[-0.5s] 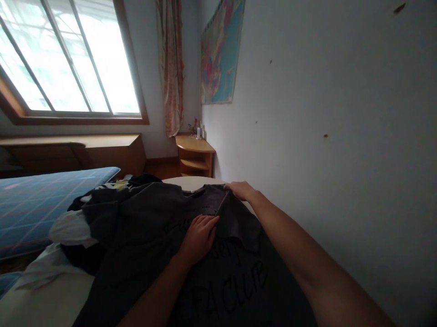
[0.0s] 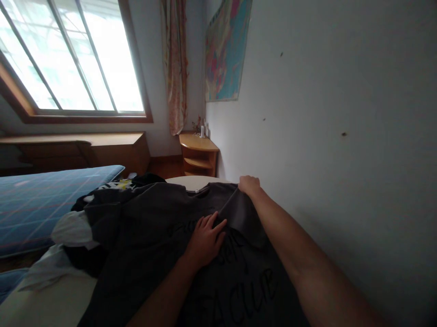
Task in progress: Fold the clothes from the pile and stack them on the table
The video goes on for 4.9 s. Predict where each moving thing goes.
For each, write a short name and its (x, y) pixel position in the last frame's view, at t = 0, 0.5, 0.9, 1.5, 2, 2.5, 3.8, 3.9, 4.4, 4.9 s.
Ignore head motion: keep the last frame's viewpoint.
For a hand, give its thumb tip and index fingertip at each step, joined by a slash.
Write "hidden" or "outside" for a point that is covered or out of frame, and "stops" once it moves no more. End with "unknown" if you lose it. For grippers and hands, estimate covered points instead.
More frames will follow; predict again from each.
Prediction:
left hand: (223, 233)/(227, 221) (219, 230)/(219, 214) (224, 235)/(226, 216) (223, 234)/(220, 215) (231, 250)/(231, 228) (215, 229)/(215, 219) (176, 178)/(177, 180) (177, 184)/(177, 186) (208, 210)/(204, 199) (227, 223)/(225, 207)
right hand: (241, 185)/(241, 183) (245, 188)/(246, 189) (245, 188)/(246, 188) (251, 198)/(254, 196) (236, 227)/(236, 209) (232, 209)/(233, 210) (210, 191)/(211, 184) (209, 193)/(210, 186) (233, 189)/(232, 185) (246, 188)/(247, 188)

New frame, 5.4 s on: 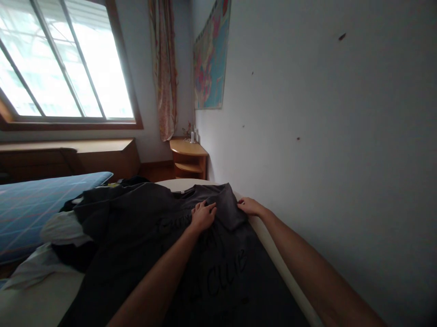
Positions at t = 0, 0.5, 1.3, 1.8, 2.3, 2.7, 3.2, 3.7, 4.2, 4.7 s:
dark gray T-shirt with black lettering: (184, 255) (184, 251) (184, 244) (185, 244) (185, 243) (185, 244) (185, 245) (187, 247) (187, 249) (185, 257)
left hand: (215, 209)/(215, 204) (206, 202)/(208, 200) (212, 204)/(211, 193) (215, 208)/(214, 195) (217, 210)/(217, 197) (216, 209)/(213, 199) (209, 207)/(204, 199) (191, 195)/(186, 193) (208, 204)/(209, 196) (219, 214)/(218, 202)
right hand: (238, 206)/(237, 207) (231, 196)/(229, 191) (225, 189)/(226, 189) (223, 187)/(226, 184) (225, 184)/(227, 182) (225, 182)/(227, 185) (228, 185)/(229, 188) (226, 189)/(229, 184) (231, 209)/(234, 203) (239, 217)/(243, 220)

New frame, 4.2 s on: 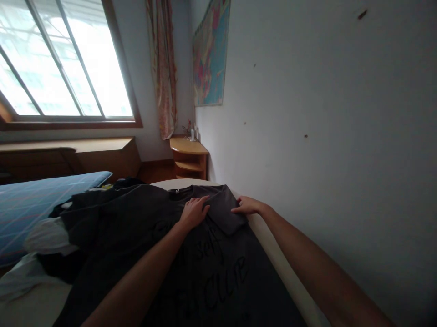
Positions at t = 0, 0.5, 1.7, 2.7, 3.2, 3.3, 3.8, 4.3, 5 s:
dark gray T-shirt with black lettering: (184, 255) (182, 264) (175, 264) (166, 267) (163, 271) (164, 270) (162, 264) stops
left hand: (207, 206)/(209, 198) (218, 217)/(218, 205) (209, 209)/(217, 201) (192, 207)/(190, 189) (191, 211)/(195, 204) (192, 210)/(195, 205) (187, 212)/(189, 210) (190, 219)/(189, 217) (190, 221)/(186, 207)
right hand: (232, 211)/(235, 205) (240, 221)/(245, 224) (232, 260)/(220, 243) outside/(194, 301) outside (209, 321)/(196, 316) (185, 285)/(194, 276) (179, 299)/(182, 293) (186, 318)/(177, 299)

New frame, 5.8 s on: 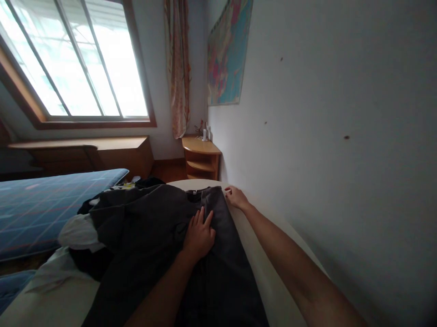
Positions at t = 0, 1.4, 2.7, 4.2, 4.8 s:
dark gray T-shirt with black lettering: (183, 256) (187, 257) (227, 265) (232, 254) (233, 251)
left hand: (211, 229)/(212, 212) (234, 250)/(240, 248) outside (212, 257)/(216, 249) (204, 255)/(210, 249)
right hand: (228, 192)/(225, 191) (221, 195)/(220, 188) (257, 206)/(249, 198) (205, 193)/(203, 190) (201, 193)/(198, 190)

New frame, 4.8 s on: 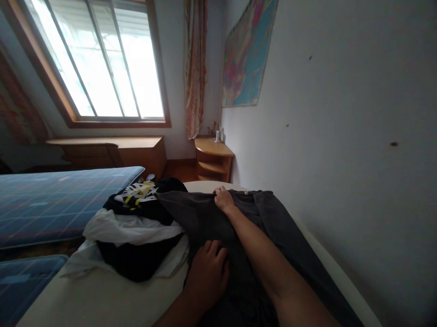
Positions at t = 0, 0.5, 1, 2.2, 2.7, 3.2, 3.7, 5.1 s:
dark gray T-shirt with black lettering: (251, 261) (252, 266) (252, 269) (256, 285) (257, 279) (254, 268) stops
left hand: (223, 263)/(228, 257) (199, 236)/(203, 216) (188, 233)/(182, 211) (191, 240)/(190, 216) (194, 252)/(207, 235) (191, 252)/(204, 237) (192, 246)/(202, 236) (196, 239)/(200, 230)
right hand: (217, 196)/(213, 193) (200, 201)/(199, 195) (197, 197)/(193, 196) (215, 227)/(216, 228) (224, 216)/(228, 219) (199, 197)/(204, 199) (206, 194)/(208, 188) (209, 198)/(210, 194)

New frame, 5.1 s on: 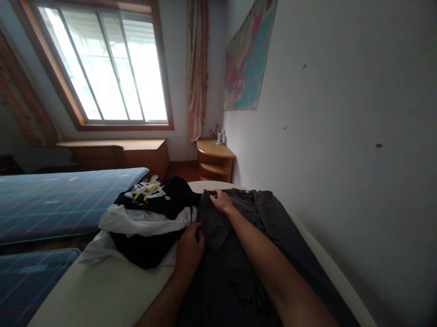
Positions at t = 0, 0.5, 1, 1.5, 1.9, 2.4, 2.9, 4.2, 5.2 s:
dark gray T-shirt with black lettering: (254, 259) (253, 256) (254, 260) (254, 265) (258, 264) (265, 267) (271, 271) (265, 268) (241, 253)
left hand: (198, 232)/(202, 224) (198, 235)/(203, 224) (199, 233)/(204, 226) (201, 234)/(205, 228) (208, 240)/(217, 241) (209, 253)/(216, 238) (253, 312)/(266, 276) (226, 242)/(229, 233) (225, 276)/(233, 274)
right hand: (211, 196)/(211, 193) (206, 195)/(206, 192) (200, 214)/(201, 205) (206, 205)/(207, 205) (201, 210)/(209, 197) (223, 196)/(223, 198) (242, 200)/(240, 196) (247, 213)/(242, 205) (223, 202)/(222, 193)

